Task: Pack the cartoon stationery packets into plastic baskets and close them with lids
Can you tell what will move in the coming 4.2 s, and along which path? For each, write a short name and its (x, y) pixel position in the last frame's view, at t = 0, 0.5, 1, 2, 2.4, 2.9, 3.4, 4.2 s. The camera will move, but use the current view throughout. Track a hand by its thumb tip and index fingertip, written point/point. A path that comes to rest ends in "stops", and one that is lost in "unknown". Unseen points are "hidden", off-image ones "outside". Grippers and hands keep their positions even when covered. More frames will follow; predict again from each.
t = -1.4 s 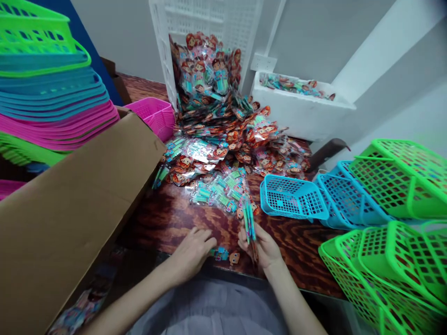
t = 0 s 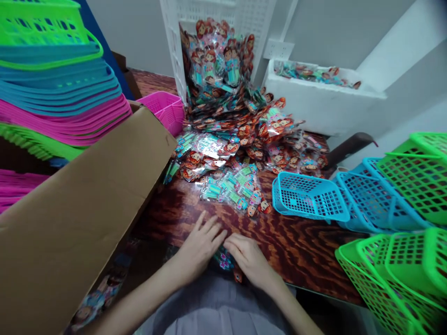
stack of teal cartoon stationery packets: (224, 261) (224, 247) (219, 244) (224, 257) (221, 248) (222, 250) (224, 251) (221, 255)
bunch of green cartoon stationery packets: hidden hidden (247, 187) (232, 238) (255, 223) (252, 220) (229, 245) (228, 250)
left hand: (210, 245)/(226, 235) (209, 239)/(216, 241) (205, 238)/(212, 242) (209, 250)/(221, 246) (207, 245)/(214, 244) (216, 252)/(217, 247) (211, 243)/(226, 230) (210, 249)/(221, 242)
right hand: (228, 239)/(228, 251) (242, 201)/(242, 196) (251, 195)/(249, 185) (247, 249)/(234, 238) (256, 223)/(252, 210) (254, 215)/(251, 211) (230, 227)/(229, 232) (231, 200)/(226, 194)

